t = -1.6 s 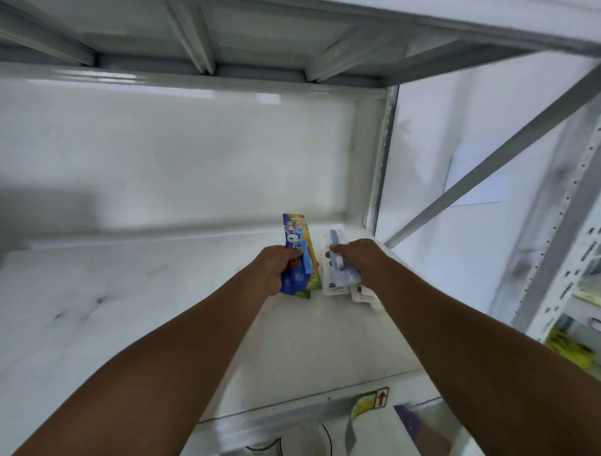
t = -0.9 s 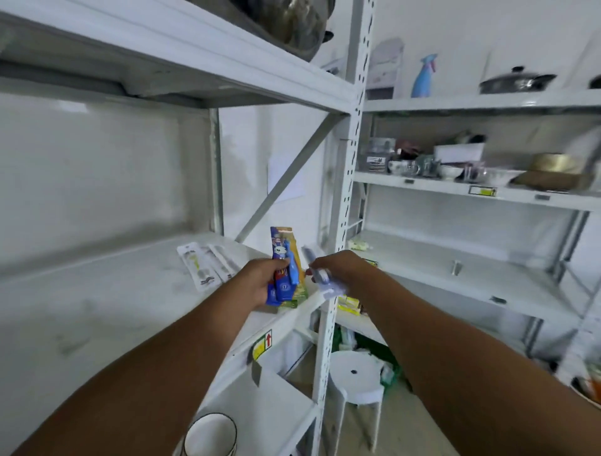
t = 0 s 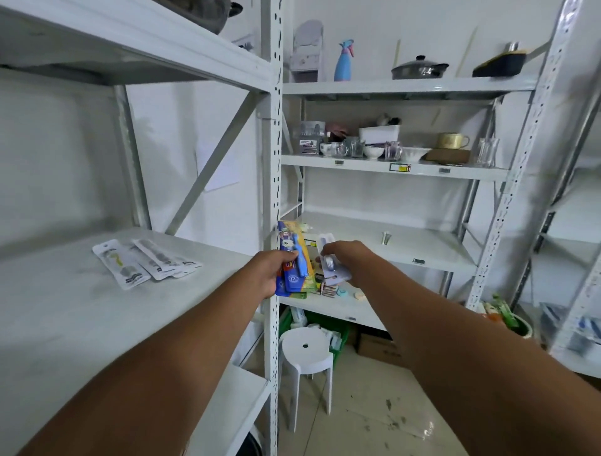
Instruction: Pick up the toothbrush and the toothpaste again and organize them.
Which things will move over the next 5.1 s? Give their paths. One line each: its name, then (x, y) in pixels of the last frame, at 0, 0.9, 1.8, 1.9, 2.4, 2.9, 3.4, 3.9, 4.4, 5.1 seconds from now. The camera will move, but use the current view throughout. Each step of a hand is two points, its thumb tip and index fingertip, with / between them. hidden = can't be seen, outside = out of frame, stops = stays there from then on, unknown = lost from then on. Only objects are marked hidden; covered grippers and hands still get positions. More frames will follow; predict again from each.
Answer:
blue and yellow children's toothbrush packs: (294, 259) (363, 230) (374, 210) (372, 208) (374, 207) (380, 205) (367, 206) (361, 211) stops
pale blue toothbrush pack: (331, 260) (375, 243) (392, 224) (390, 221) (391, 220) (393, 220) (377, 226) (369, 229) (366, 232) (365, 233)
left hand: (298, 256)/(300, 255) (354, 245)/(357, 246) (367, 227)/(371, 226) (366, 225)/(370, 225) (366, 224)/(370, 224) (369, 225)/(371, 224) (362, 226)/(363, 225) (360, 231)/(358, 232) (360, 230)/(356, 233) (356, 221)/(350, 221)
right hand: (324, 258)/(325, 258) (365, 240)/(368, 246) (388, 226)/(386, 231) (388, 224)/(386, 229) (386, 222)/(386, 225) (390, 225)/(391, 225) (377, 231)/(376, 230) (369, 235)/(370, 233) (366, 236)/(368, 236) (372, 223)/(376, 224)

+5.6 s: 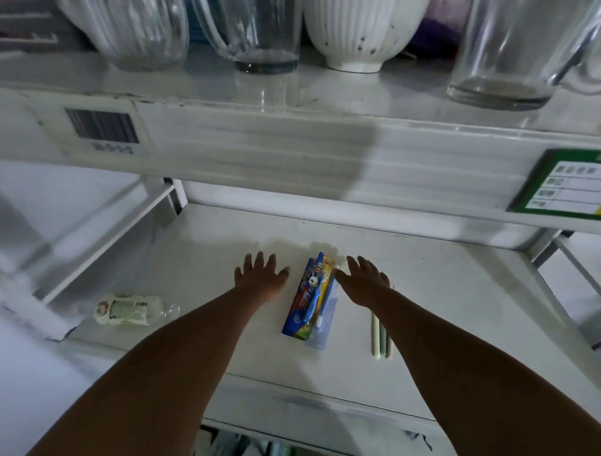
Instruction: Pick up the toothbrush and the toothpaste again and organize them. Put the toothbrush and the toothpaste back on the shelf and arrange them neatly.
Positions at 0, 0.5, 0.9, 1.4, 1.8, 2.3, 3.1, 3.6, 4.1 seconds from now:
left hand: (287, 267)/(272, 252) (195, 311)/(164, 301) outside unknown
right hand: (336, 269)/(350, 255) (267, 276)/(272, 255) (124, 383)/(128, 347) unknown

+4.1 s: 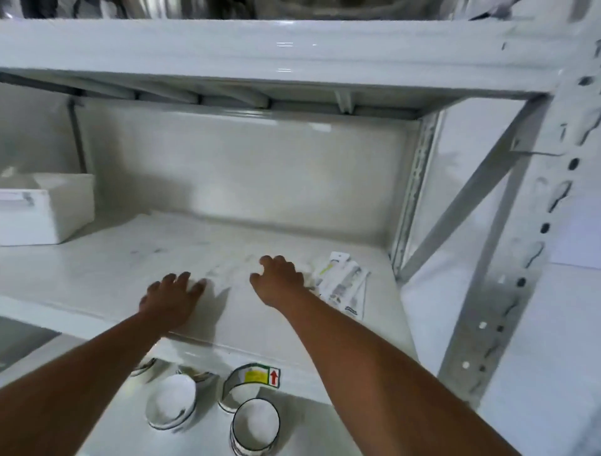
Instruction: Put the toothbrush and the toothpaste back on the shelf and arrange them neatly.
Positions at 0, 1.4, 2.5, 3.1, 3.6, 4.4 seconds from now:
white packs with yellow toothbrush: (327, 275) (339, 280) (341, 289) (342, 285) (328, 280) (318, 269)
white packs with gray toothbrush: (349, 288) (354, 295) (363, 292) (364, 290) (358, 288) (349, 283)
left hand: (200, 282)/(186, 278) (343, 291)/(336, 289) (347, 299)/(343, 297) (354, 296)/(344, 294) (342, 294)/(339, 290) (330, 277)/(326, 275)
right hand: (256, 275)/(263, 265) (342, 283)/(358, 286) (361, 289)/(381, 285) (351, 286)/(365, 286) (340, 288)/(355, 289) (343, 278)/(344, 283)

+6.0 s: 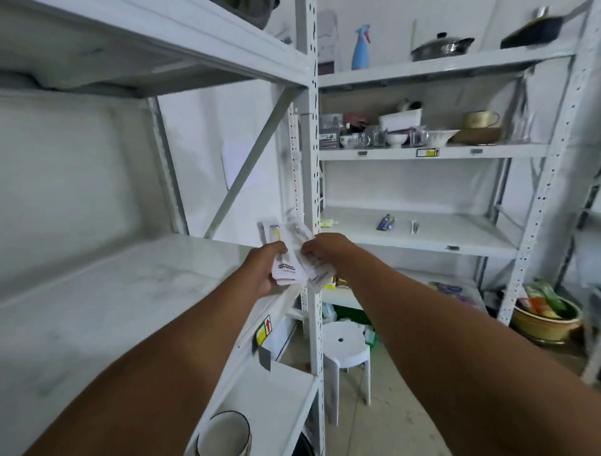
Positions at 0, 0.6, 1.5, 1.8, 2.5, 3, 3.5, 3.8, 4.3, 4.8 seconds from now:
white packs with yellow toothbrush: (280, 251) (366, 263) (407, 238) (415, 228) (411, 209) (420, 206) (423, 203) (426, 207) (434, 221) (440, 223)
white packs with gray toothbrush: (310, 254) (413, 270) (452, 246) (456, 236) (437, 214) (448, 209) (454, 204) (452, 207) (448, 221) (449, 223)
left hand: (288, 254)/(285, 256) (375, 271)/(368, 260) (412, 244)/(411, 244) (419, 233)/(416, 235) (414, 214)/(415, 215) (422, 209)/(423, 212) (424, 206)/(424, 209) (428, 211)/(428, 213) (437, 223)/(435, 227) (441, 226)/(434, 230)
right hand: (305, 251)/(309, 256) (407, 269)/(415, 274) (445, 246)/(449, 247) (450, 235)/(455, 236) (436, 214)/(437, 216) (448, 211)/(449, 213) (454, 209)/(454, 209) (451, 211)/(452, 212) (449, 225)/(451, 226) (451, 229)/(453, 231)

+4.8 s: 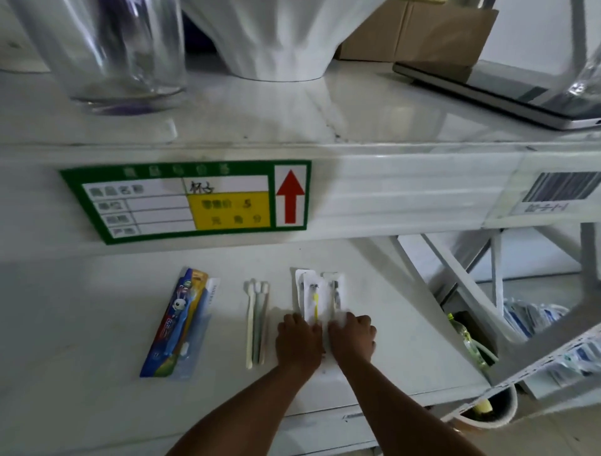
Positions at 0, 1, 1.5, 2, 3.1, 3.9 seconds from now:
pale blue toothbrush pack: (196, 328) (196, 328) (196, 328) (196, 328) (203, 322) (212, 322)
left hand: (317, 319)/(300, 320) (308, 330)/(305, 321) (267, 333)/(243, 320) (264, 334)/(249, 330) (200, 357)/(162, 351) (207, 346)/(178, 345)
right hand: (339, 326)/(342, 322) (320, 326)/(332, 311) (283, 338)/(324, 304) (299, 337)/(326, 300) (244, 354)/(247, 323) (256, 360)/(256, 332)

